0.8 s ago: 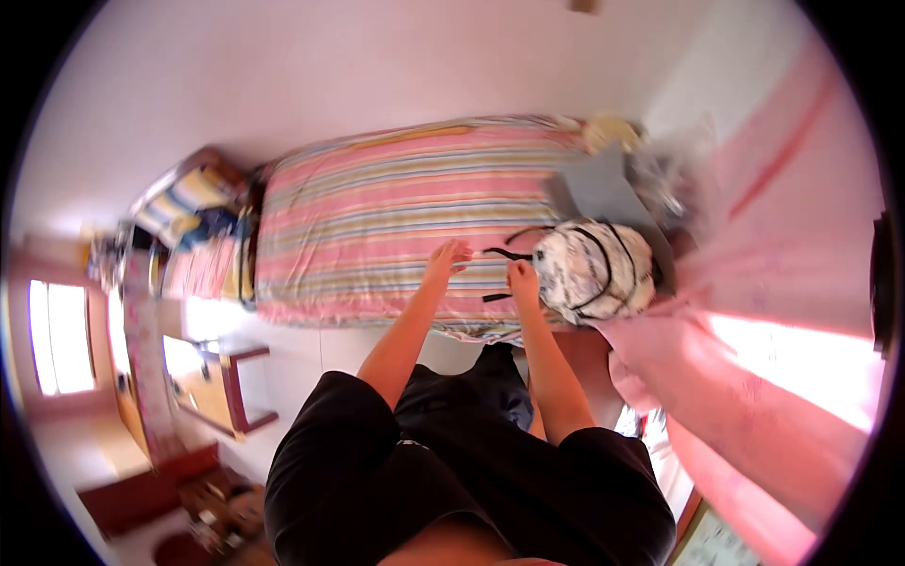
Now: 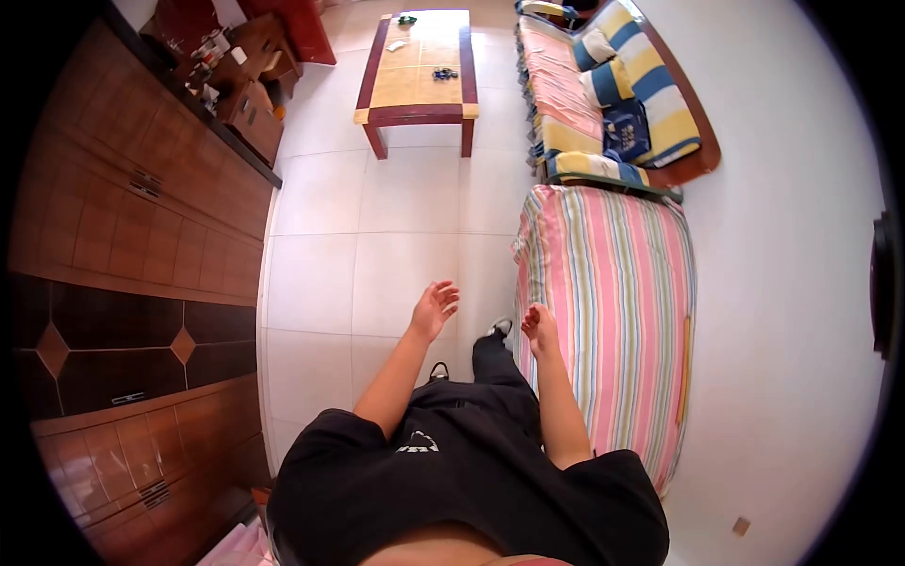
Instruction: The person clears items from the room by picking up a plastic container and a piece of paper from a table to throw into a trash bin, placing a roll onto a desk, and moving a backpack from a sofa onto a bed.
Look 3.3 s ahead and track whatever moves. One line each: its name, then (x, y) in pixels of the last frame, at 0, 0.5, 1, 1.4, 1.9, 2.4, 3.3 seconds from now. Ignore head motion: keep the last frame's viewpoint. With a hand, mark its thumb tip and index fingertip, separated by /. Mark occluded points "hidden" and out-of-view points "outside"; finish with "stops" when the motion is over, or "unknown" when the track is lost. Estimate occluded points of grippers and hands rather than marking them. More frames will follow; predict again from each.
left hand: (434, 284)/(450, 284) (483, 140)/(494, 142) (482, 59)/(491, 60) (498, 17)/(505, 19) (505, 42)/(495, 46) (496, 22)/(501, 29) (513, 39)/(514, 42)
right hand: (538, 304)/(533, 309) (548, 156)/(545, 160) (523, 69)/(521, 73) (536, 35)/(533, 38) (538, 49)/(542, 55) (530, 17)/(534, 22) (521, 21)/(521, 22)

